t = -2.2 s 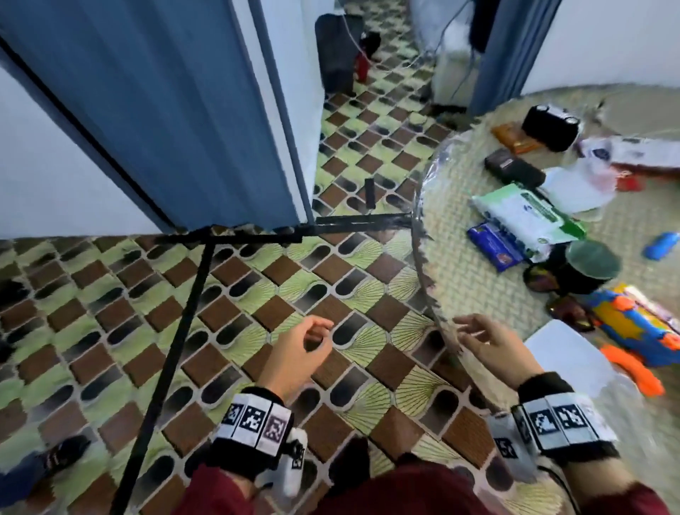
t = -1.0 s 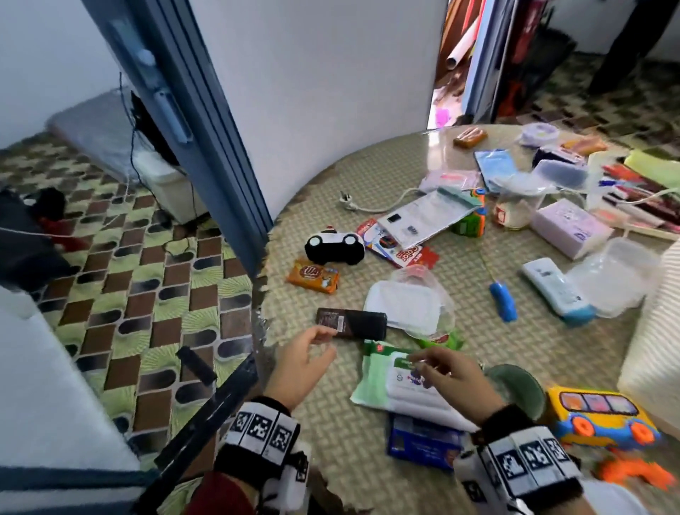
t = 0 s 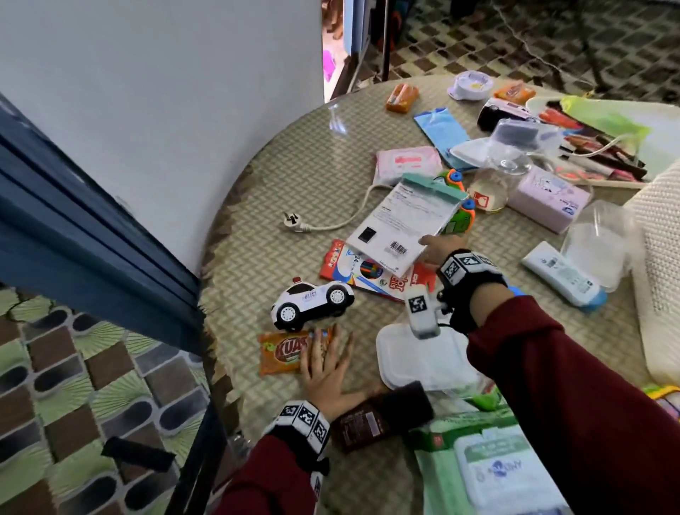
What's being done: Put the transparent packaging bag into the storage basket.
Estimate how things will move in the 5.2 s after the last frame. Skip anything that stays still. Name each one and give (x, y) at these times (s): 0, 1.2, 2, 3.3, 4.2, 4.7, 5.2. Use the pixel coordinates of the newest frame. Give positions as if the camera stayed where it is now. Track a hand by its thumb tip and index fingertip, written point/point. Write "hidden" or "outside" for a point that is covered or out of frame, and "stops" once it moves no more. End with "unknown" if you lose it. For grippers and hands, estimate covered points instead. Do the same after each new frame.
transparent packaging bag with teal top: (405, 223) (515, 308) outside outside outside outside outside
left hand: (378, 380)/(351, 350) (380, 372)/(354, 338) outside outside outside outside outside
right hand: (418, 240)/(426, 242) (559, 333)/(570, 303) outside outside outside outside outside

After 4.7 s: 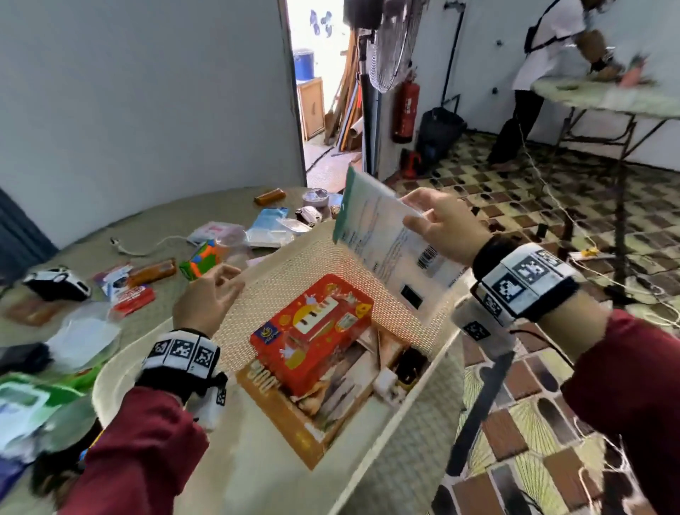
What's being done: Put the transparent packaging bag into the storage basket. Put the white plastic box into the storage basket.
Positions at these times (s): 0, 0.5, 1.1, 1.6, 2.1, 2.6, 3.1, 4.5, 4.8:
transparent packaging bag with teal top: (393, 243) (385, 256) (384, 280) (389, 309) (390, 316) (389, 319) (385, 312) (413, 262) hidden
left hand: (245, 280)/(241, 276) (248, 277)/(240, 276) (245, 277)/(235, 278) (245, 278)/(235, 278) (245, 280)/(236, 278) (244, 280)/(236, 279) (245, 279)/(237, 281) (533, 263)/(532, 260) (506, 260)/(505, 259)
right hand: (403, 216)/(398, 202) (388, 227)/(376, 224) (373, 251)/(356, 240) (368, 287)/(354, 270) (358, 274)/(349, 270) (351, 271)/(358, 276) (349, 272)/(350, 271) (560, 274)/(552, 275) (558, 278)/(550, 277)

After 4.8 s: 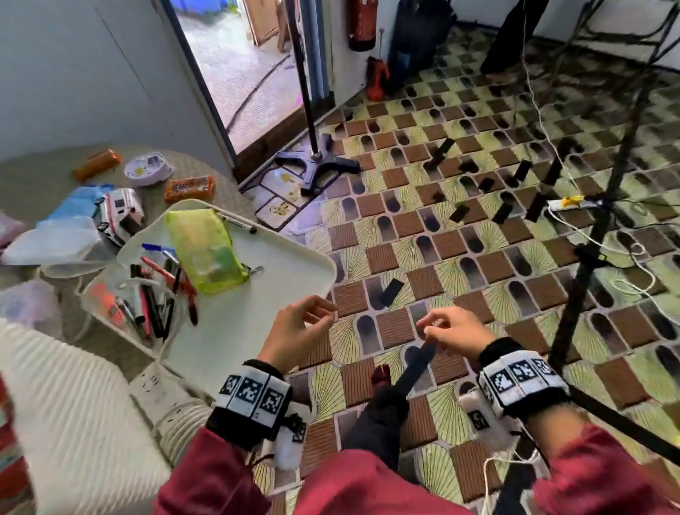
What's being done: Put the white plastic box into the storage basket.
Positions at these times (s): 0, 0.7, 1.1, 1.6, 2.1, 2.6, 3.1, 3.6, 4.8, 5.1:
clear plastic box base: (69, 240) (69, 240) (69, 240) (69, 240) (69, 240) (69, 240) (77, 237) (87, 196) (186, 171) (171, 177)
left hand: (334, 316)/(337, 310) (329, 202)/(332, 197) (306, 182)/(307, 176) (250, 173)/(248, 167) (173, 177)/(169, 171) (87, 212)/(72, 228) (66, 224)/(62, 251) (73, 183)/(83, 203) (200, 157)/(190, 174) (189, 164)/(173, 175)
right hand: (428, 328)/(417, 327) (407, 200)/(401, 202) (368, 155)/(365, 159) (284, 142)/(281, 146) (190, 149)/(186, 152) (81, 185)/(68, 196) (60, 218)/(40, 232) (45, 177)/(46, 193) (169, 154)/(158, 151) (150, 156)/(137, 161)

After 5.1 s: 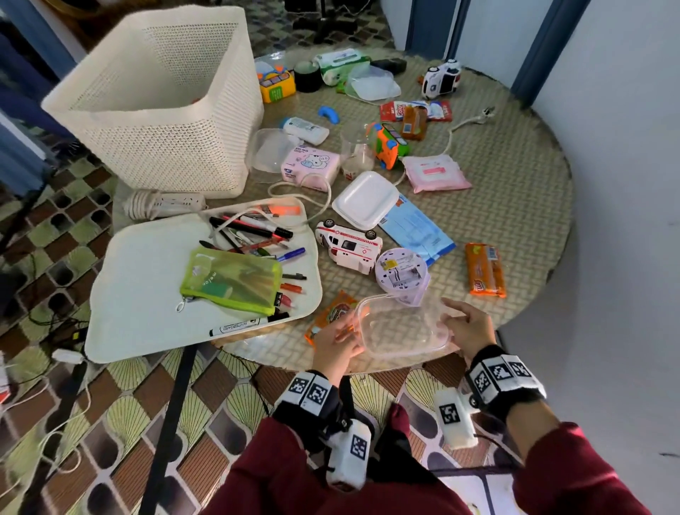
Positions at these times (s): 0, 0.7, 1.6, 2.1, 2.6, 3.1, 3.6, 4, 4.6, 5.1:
white plastic box lid: (365, 200) (365, 200) (368, 202) (386, 198) (401, 267) (413, 305) (412, 320) (404, 319) stops
left hand: (358, 338)/(356, 311) (348, 244)/(348, 233) (359, 195)/(345, 199) (338, 192)/(351, 190) (361, 267)/(358, 254) (383, 307)/(367, 280) (383, 340)/(365, 300) (375, 339)/(357, 297) (385, 353)/(357, 299) (385, 351)/(359, 298)
right hand: (440, 318)/(438, 300) (429, 219)/(418, 207) (385, 193)/(390, 188) (425, 178)/(422, 186) (441, 258)/(434, 245) (453, 296)/(448, 280) (451, 311)/(452, 289) (428, 318)/(438, 292) (428, 350)/(425, 284) (429, 351)/(425, 284)

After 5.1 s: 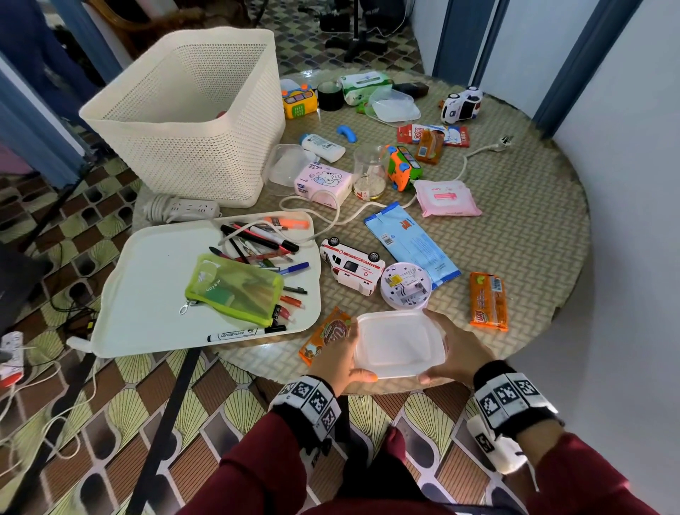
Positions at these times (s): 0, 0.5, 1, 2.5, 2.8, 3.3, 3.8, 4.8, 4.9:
clear plastic box base: (398, 348) (391, 358) (391, 360) (178, 285) (178, 271) (147, 228) (84, 153) (94, 37) (103, 30)
white plastic box lid: (398, 343) (392, 354) (391, 356) (167, 280) (166, 267) (136, 222) (70, 143) (77, 24) (86, 17)
left hand: (376, 376)/(356, 318) (352, 342)/(346, 323) (368, 348)/(359, 328) (19, 301)/(30, 289) (6, 278)/(15, 269) outside outside (36, 31)/(38, 25) (46, 26)/(46, 19)
right hand: (420, 380)/(423, 311) (428, 345)/(438, 350) (417, 347)/(416, 336) (138, 274)/(163, 246) (140, 252)/(162, 233) (119, 201)/(126, 194) (50, 124)/(64, 121) (73, 10)/(90, 15) (82, 7)/(100, 12)

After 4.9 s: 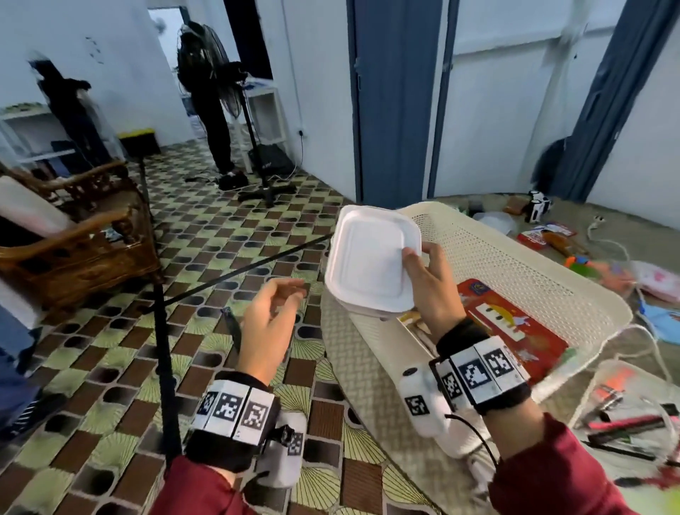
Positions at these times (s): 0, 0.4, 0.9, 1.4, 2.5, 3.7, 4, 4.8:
clear plastic box base: (374, 267) (368, 223) (394, 216) (413, 237) (404, 278) (363, 231) (363, 231) hidden
white plastic box lid: (374, 259) (381, 223) (420, 225) (429, 251) (416, 296) (362, 227) (362, 227) hidden
left hand: (297, 295)/(306, 285) (308, 235)/(315, 229) (344, 217)/(351, 208) (381, 223)/(391, 205) (383, 226)/(394, 211) (350, 186)/(360, 188) (333, 189)/(342, 191) (355, 234)/(365, 235)
right hand: (409, 248)/(407, 246) (404, 212)/(411, 212) (431, 221)/(456, 218) (440, 244)/(459, 239) (387, 290)/(418, 276) (391, 176)/(398, 173) (356, 171)/(360, 170) (348, 268)/(357, 279)

